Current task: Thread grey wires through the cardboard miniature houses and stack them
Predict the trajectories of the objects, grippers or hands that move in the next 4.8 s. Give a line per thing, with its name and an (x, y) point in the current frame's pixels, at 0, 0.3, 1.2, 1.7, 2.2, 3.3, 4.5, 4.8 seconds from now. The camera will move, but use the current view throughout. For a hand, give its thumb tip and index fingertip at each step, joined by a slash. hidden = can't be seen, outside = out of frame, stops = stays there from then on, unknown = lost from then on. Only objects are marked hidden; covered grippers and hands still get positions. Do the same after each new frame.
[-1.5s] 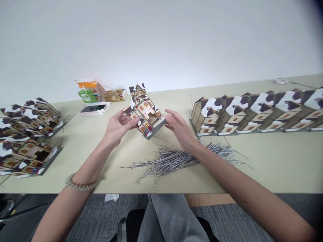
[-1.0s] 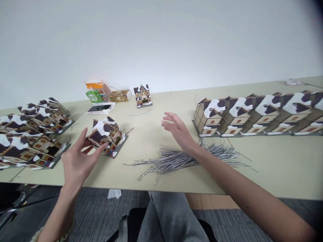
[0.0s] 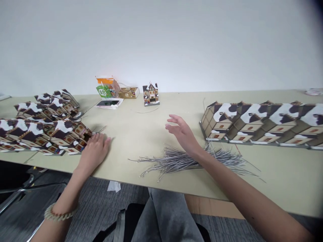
cardboard miniature house with snowy roof: (71, 136) (61, 138) (62, 136) stops
cardboard miniature house with snowy roof: (217, 122) (217, 122) (217, 122) (216, 117) (182, 97) (156, 122) stops
thin grey wire: hidden hidden hidden hidden hidden (186, 110) (183, 111) (186, 118)
left hand: (109, 140)/(105, 138) (96, 142)/(97, 140) (162, 123)/(164, 105) (233, 119)/(213, 89) (182, 92)/(173, 75) (154, 118)/(160, 116) (159, 127)/(161, 129) (161, 130)/(162, 132)
right hand: (166, 124)/(168, 116) (166, 125)/(167, 116) (167, 123)/(167, 115) (171, 128)/(165, 122) (169, 147)/(171, 147) (194, 102)/(195, 106) (176, 114)/(176, 113) (163, 129)/(164, 129)

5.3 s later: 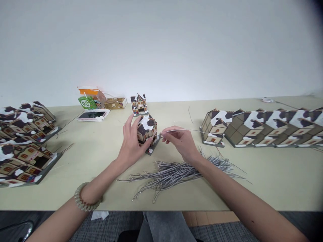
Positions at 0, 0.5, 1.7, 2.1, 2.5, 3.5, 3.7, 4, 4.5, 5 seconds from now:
cardboard miniature house with snowy roof: (147, 133) (155, 137) (161, 141) (161, 141) (160, 141) (160, 141) (160, 142) stops
thin grey wire: (180, 130) (182, 128) (180, 129) (180, 129) (180, 130) (181, 131) (181, 135) (181, 142) (180, 150) (182, 157)
left hand: (152, 138)/(143, 118) (151, 134)/(144, 122) (156, 138)/(151, 126) (156, 138)/(151, 126) (155, 137)/(150, 125) (156, 138)/(151, 126) (156, 139)/(151, 126) (157, 140)/(151, 126) (157, 143)/(154, 126) (161, 153)/(164, 133)
right hand: (161, 134)/(162, 135) (166, 129)/(166, 130) (167, 131)/(166, 131) (166, 131)/(166, 131) (165, 132)/(165, 133) (166, 132)/(165, 133) (164, 135)/(162, 136) (162, 138)/(160, 140) (161, 140)/(156, 142) (159, 141)/(154, 143)

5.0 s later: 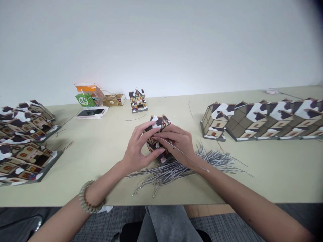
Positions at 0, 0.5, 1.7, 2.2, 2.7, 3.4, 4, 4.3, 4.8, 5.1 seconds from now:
thin grey wire: (181, 152) (181, 155) (180, 132) (180, 138) (179, 134) (178, 137) (177, 140) (178, 142) (174, 148) (172, 146)
left hand: (160, 148)/(162, 128) (159, 140)/(163, 139) (153, 132)/(155, 133) (154, 135)/(157, 133) (152, 131)/(155, 132) (152, 132)/(154, 132) (155, 136)/(157, 129) (155, 137)/(157, 133) (155, 139)/(158, 134) (154, 136)/(156, 132)
right hand: (157, 137)/(153, 138) (161, 136)/(154, 138) (163, 130)/(159, 131) (162, 133)/(158, 135) (165, 129)/(160, 131) (163, 131)/(160, 134) (162, 134)/(159, 137) (161, 135)/(158, 137) (159, 139)/(154, 141) (157, 138)/(153, 137)

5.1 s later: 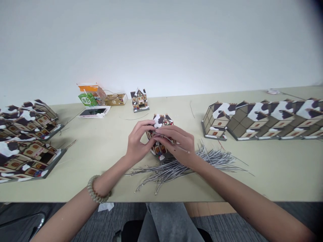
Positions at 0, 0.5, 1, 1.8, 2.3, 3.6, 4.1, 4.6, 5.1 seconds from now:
thin grey wire: (174, 145) (175, 143) (175, 142) (173, 139) (170, 138) (163, 134) (161, 134) stops
left hand: (156, 135)/(158, 130) (157, 135)/(158, 131) (156, 133)/(158, 132) (158, 135)/(158, 134) (158, 135)/(159, 133) (157, 136)/(158, 136) stops

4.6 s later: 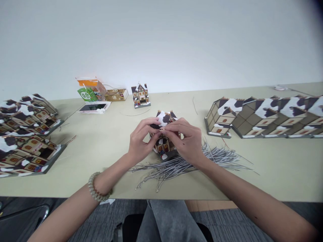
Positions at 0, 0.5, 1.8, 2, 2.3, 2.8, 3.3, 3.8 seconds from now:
left hand: (159, 132)/(159, 135) (159, 131)/(159, 134) (160, 134)/(163, 121) (160, 135)/(164, 121) (159, 133)/(159, 115) (160, 132)/(158, 114) (157, 129)/(156, 113) (157, 126)/(155, 113)
right hand: (164, 130)/(161, 133) (164, 130)/(160, 132) (164, 131)/(158, 135) (164, 132)/(158, 132) (160, 136)/(155, 130) (159, 136)/(155, 128) (162, 133)/(155, 125) (168, 127)/(161, 117)

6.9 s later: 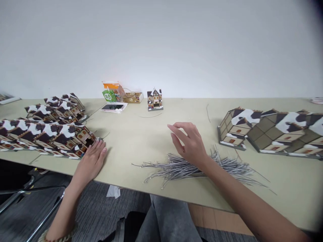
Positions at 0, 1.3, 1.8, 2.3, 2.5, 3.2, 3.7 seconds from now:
cardboard miniature house with snowy roof: (76, 141) (67, 141) (70, 140) stops
cardboard miniature house with snowy roof: (236, 128) (236, 128) (236, 128) (235, 125) (229, 125) (190, 118) (192, 102)

